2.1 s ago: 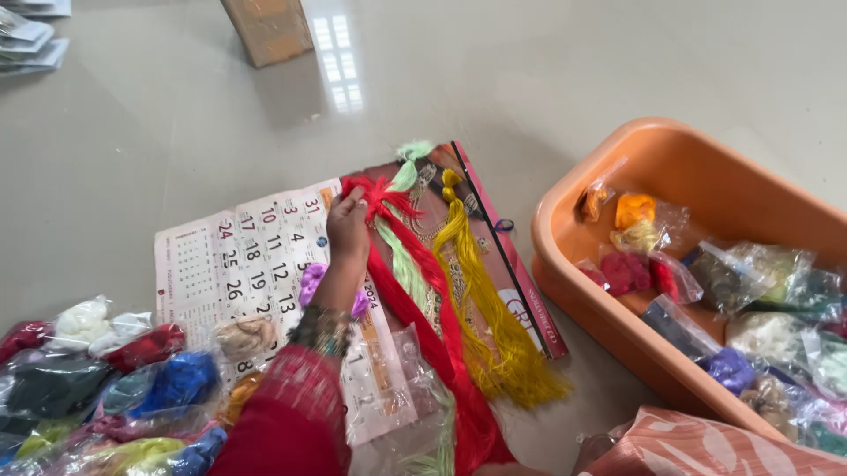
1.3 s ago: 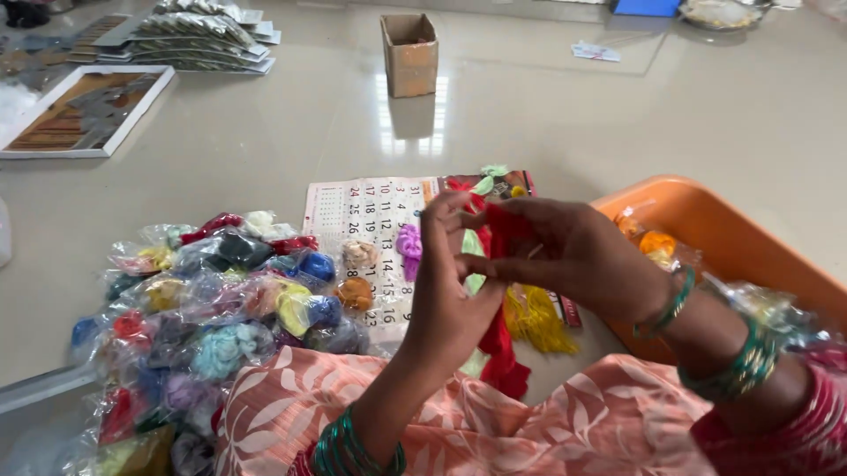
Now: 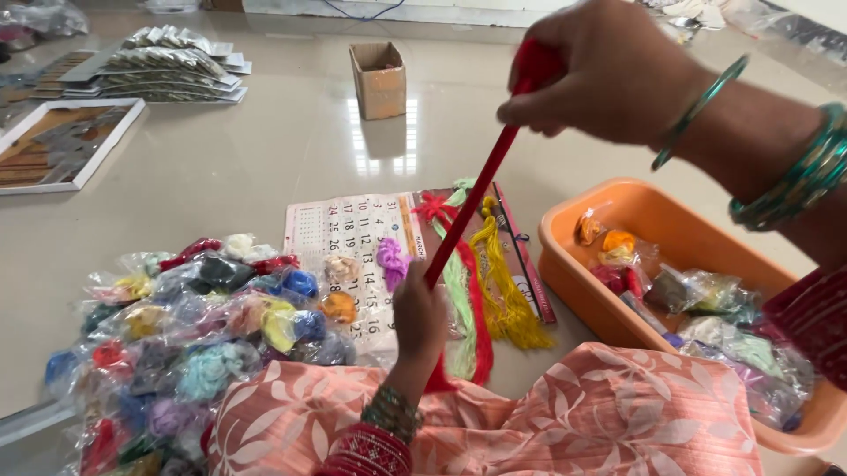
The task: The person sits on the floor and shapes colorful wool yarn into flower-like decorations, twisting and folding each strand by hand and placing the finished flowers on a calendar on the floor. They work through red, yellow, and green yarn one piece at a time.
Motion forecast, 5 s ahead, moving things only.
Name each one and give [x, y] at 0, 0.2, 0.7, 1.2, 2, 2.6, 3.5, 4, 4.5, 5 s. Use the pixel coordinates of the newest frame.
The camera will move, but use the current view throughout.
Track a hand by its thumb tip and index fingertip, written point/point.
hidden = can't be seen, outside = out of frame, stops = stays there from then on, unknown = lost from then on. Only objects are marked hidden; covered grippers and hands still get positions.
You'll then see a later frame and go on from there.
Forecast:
dark red yarn bundle: [474, 198] [489, 211] [483, 196] [477, 239] [432, 278] [464, 349] [476, 340] [461, 341] [444, 320] [493, 297]
left hand: [436, 284]/[430, 271] [426, 335]/[423, 322] [482, 220]/[482, 213] [482, 319]/[445, 231] [349, 292]/[353, 305] [420, 311]/[494, 365] [456, 344]/[457, 335] [435, 328]/[451, 345] [430, 345]/[413, 324] [346, 355]/[359, 375]
right hand: [509, 116]/[527, 92] [518, 114]/[538, 89] [495, 140]/[509, 120] [483, 174]/[494, 158] [550, 297]/[544, 276] [488, 333]/[485, 318] [509, 333]/[487, 319] [524, 317]/[506, 290] [545, 284]/[535, 272] [613, 249]/[603, 241]

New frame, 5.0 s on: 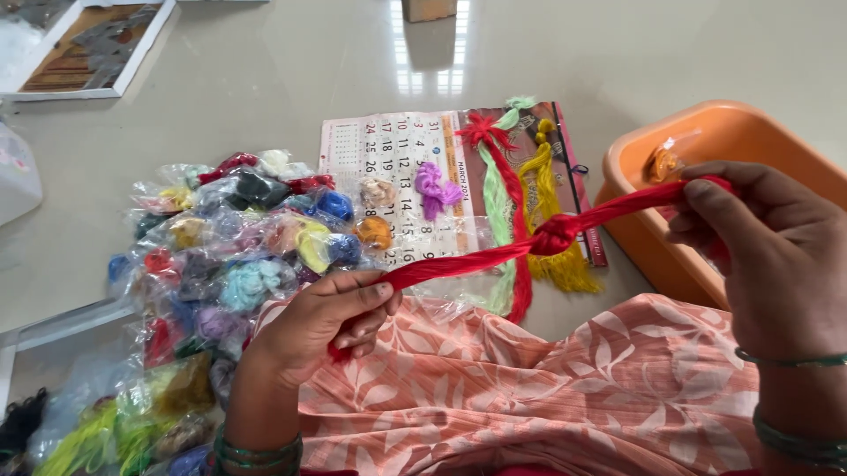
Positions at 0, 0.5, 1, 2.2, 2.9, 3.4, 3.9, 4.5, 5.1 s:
dark red yarn bundle: [549, 237] [501, 297] [486, 329] [523, 305] [486, 295] [487, 283] [449, 249] [409, 191] [392, 200]
left hand: [384, 289]/[397, 310] [376, 244]/[398, 273] [449, 256]/[528, 333] [514, 326]/[512, 293] [466, 259]/[503, 277] [453, 273]/[461, 309] [450, 230]/[451, 221] [418, 216]/[417, 197] [447, 207]/[434, 179]
right hand: [706, 186]/[692, 177] [624, 335]/[605, 311] [529, 282]/[509, 272] [569, 275]/[535, 262] [552, 304]/[540, 268] [583, 227]/[577, 207] [467, 283]/[454, 251] [482, 284]/[473, 259] [509, 185]/[510, 184]

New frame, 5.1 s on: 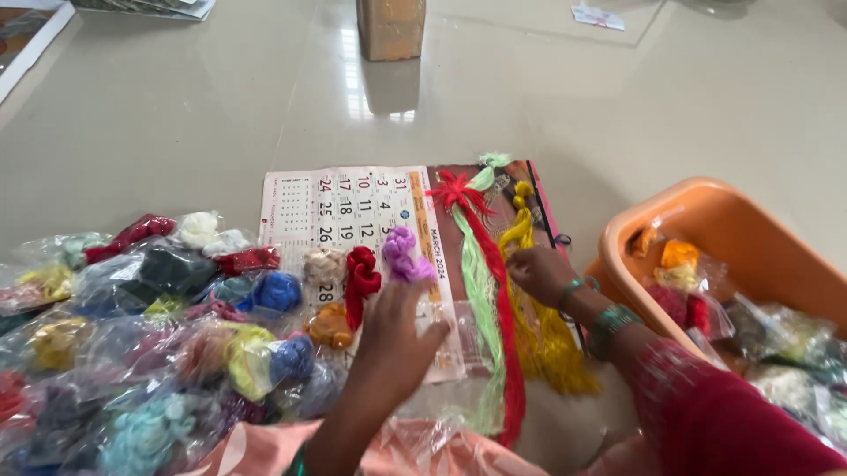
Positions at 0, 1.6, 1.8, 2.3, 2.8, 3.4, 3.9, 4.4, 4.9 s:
bright red yarn bundle: [500, 280] [612, 334] [622, 317] [605, 287] [731, 313] [543, 384] [545, 423] [558, 303] [715, 280]
right hand: [510, 269]/[509, 266] [657, 266]/[654, 254] [698, 239]/[684, 235] outside/[771, 203] outside [772, 347]/[697, 317] outside/[599, 362] [806, 301]/[694, 299] outside/[778, 285]

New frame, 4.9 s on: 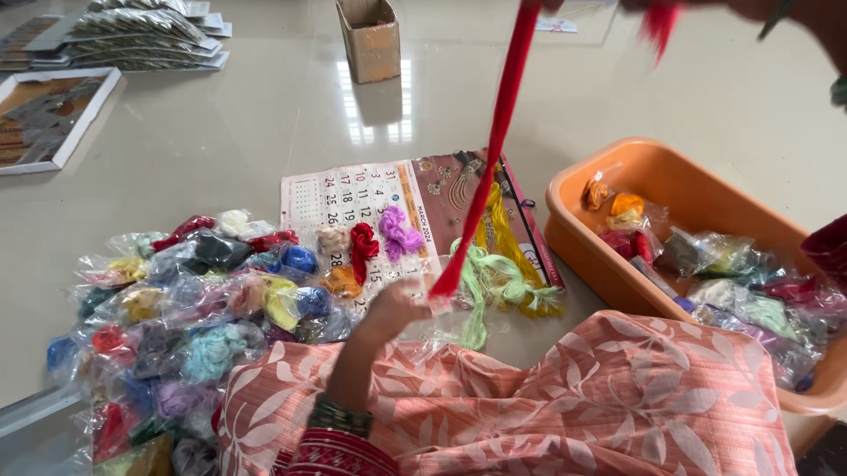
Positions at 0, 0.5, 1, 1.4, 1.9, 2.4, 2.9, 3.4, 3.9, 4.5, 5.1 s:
bright red yarn bundle: [500, 126] [481, 136] [453, 197] [431, 254] [469, 314] [472, 296] [505, 318] [450, 310] [426, 276] [455, 271] [421, 314]
left hand: [432, 306]/[419, 279] [450, 267]/[452, 266] [509, 266]/[489, 184] [337, 273]/[351, 285] [422, 276]/[511, 327] [458, 306]/[486, 310] [473, 315]/[486, 309] [429, 287]/[452, 310] [393, 283]/[393, 281] [376, 323]/[387, 334] [361, 299]/[389, 315]
right hand: [521, 80]/[494, 106] [502, 52]/[484, 85] [489, 128]/[473, 155] [580, 249]/[553, 249] [514, 269]/[489, 253] [515, 311]/[497, 325] [536, 298]/[521, 322] [480, 311]/[465, 264] [523, 228]/[516, 208] [562, 211]/[553, 201] [532, 376]/[506, 369]

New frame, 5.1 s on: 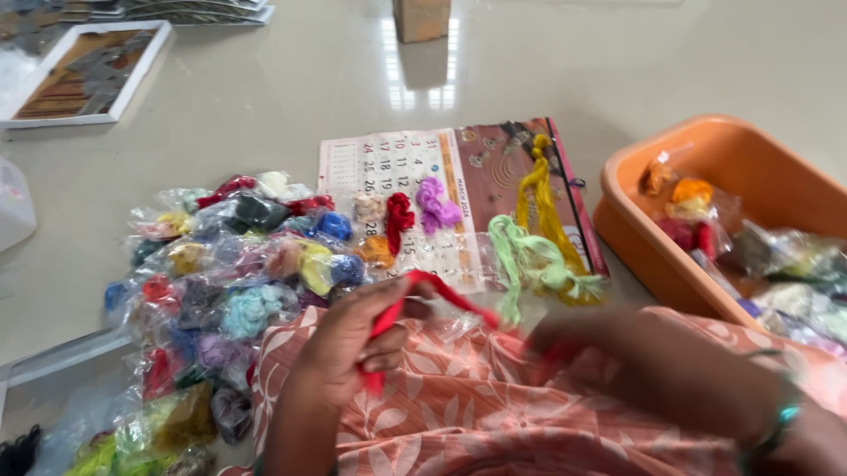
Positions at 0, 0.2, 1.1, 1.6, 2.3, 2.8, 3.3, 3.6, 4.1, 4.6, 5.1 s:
bright red yarn bundle: [457, 300] [450, 370] [484, 347] [492, 333] [484, 345] [492, 322] [506, 309] [459, 304] [438, 226] [456, 175] [457, 184]
left hand: [397, 280]/[423, 299] [440, 278]/[502, 323] [469, 306]/[499, 360] [496, 353]/[495, 341] [467, 306]/[494, 320] [448, 287]/[457, 297] [449, 295]/[470, 342] [457, 304]/[467, 330] [448, 235]/[446, 236] [459, 199]/[451, 200] [434, 263]/[444, 258]
right hand: [570, 373]/[542, 364] [492, 379]/[463, 359] [510, 396]/[469, 310] [529, 345]/[491, 307] [555, 309]/[530, 279] [563, 293]/[549, 278] [595, 260]/[591, 241] [466, 378]/[447, 361] [505, 336]/[494, 312] [511, 341]/[500, 316] [525, 214]/[524, 211]

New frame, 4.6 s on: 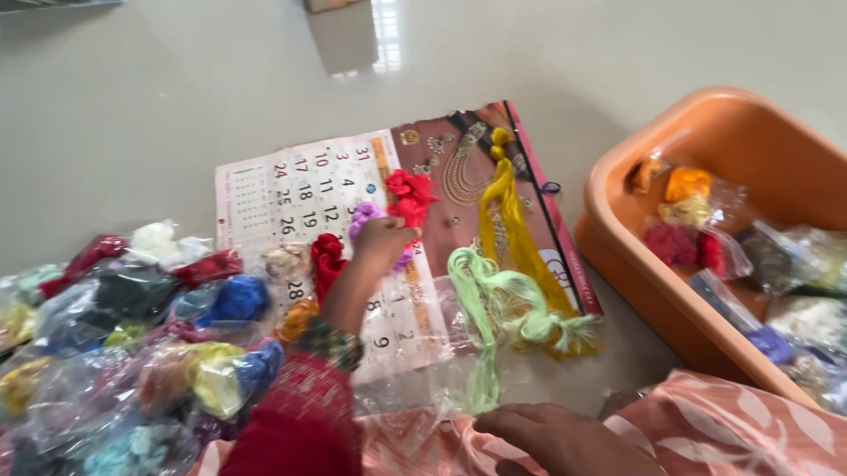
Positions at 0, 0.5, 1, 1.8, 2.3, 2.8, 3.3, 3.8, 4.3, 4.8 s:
yellow yarn bundle: [513, 231] [513, 231] [521, 223] [460, 341] outside [330, 426] [302, 373] outside [252, 286] [210, 412]
left hand: [416, 232]/[406, 231] [388, 367]/[402, 346] [395, 353]/[406, 343] [423, 398]/[378, 307] outside [377, 397]/[388, 379] [299, 436]/[241, 339] outside/[160, 347] [300, 330]/[294, 310] [364, 391]/[299, 287]
right hand: [507, 469]/[487, 423] [502, 245]/[500, 239] [500, 172]/[515, 168] [512, 305]/[489, 128] outside outside/[289, 401] [308, 268]/[325, 230] [163, 403]/[181, 330] [105, 228]/[167, 162] [63, 97]/[147, 8]

